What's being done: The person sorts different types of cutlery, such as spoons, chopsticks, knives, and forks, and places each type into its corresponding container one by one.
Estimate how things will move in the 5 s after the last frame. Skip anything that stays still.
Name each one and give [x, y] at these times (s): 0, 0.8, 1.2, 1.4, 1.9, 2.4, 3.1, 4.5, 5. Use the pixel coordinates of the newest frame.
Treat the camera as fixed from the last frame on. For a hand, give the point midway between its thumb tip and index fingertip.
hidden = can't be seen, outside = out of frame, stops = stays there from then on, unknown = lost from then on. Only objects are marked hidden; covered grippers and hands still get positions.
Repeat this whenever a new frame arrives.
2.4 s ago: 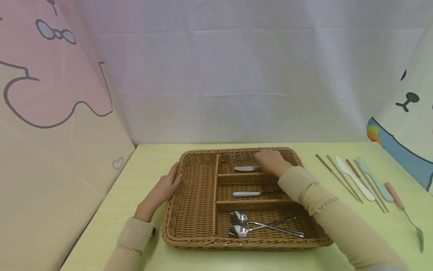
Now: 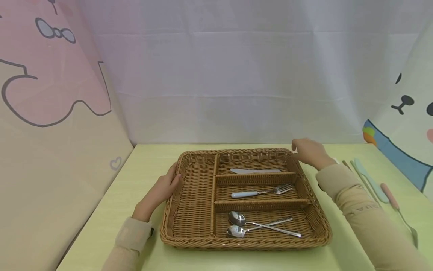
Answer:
brown-handled chopstick: [334, 178] [334, 178] [334, 178] [334, 178] [333, 178] [332, 172] [313, 159] [244, 172] [224, 181]

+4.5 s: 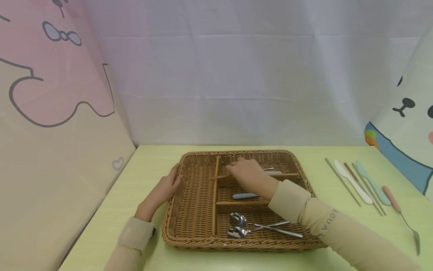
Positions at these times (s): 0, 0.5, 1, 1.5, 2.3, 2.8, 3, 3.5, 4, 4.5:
brown-handled chopstick: [246, 172] [226, 181] [213, 186] [207, 187] [207, 194] [209, 197] stops
right hand: [232, 173] [217, 186] [207, 191] [202, 192] [204, 197] [206, 197] [205, 197] [207, 195] [205, 183] [218, 171]

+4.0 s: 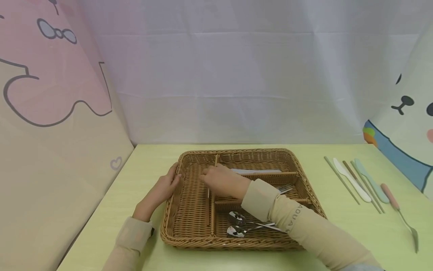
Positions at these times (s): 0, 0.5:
right hand: [204, 183] [216, 171]

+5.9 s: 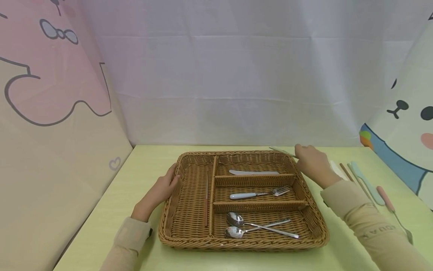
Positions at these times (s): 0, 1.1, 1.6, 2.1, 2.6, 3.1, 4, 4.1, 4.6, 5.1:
green-handled chopstick: [299, 158] [260, 165] [240, 171] [223, 178] [210, 187] [204, 190] [204, 195] [204, 197] [204, 200] [204, 200]
right hand: [300, 161] [258, 163] [237, 171] [220, 180] [210, 187] [206, 194] [201, 195] [201, 196] stops

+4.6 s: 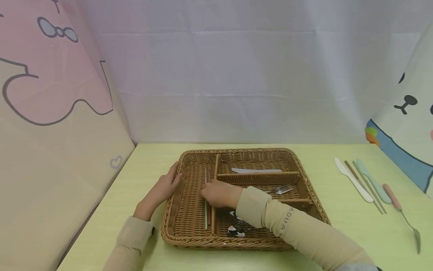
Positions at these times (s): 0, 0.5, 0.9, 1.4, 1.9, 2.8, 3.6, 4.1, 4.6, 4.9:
right hand: [202, 198] [201, 198] [203, 193] [211, 179] [236, 166] [291, 157] [329, 170] [345, 175] stops

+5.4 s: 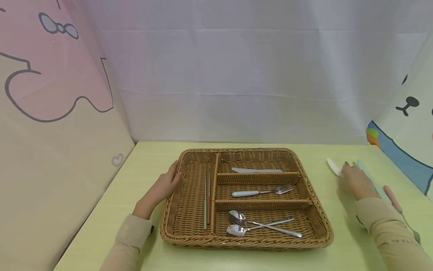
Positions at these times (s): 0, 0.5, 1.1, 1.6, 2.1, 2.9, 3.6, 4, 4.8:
white plastic knife: [348, 179] [338, 172] [309, 158] [284, 156] [269, 159] [260, 167] hidden hidden hidden
right hand: [345, 176] [334, 171] [306, 157] [280, 156] [263, 162] [256, 166] [259, 168] [259, 165] [287, 152]

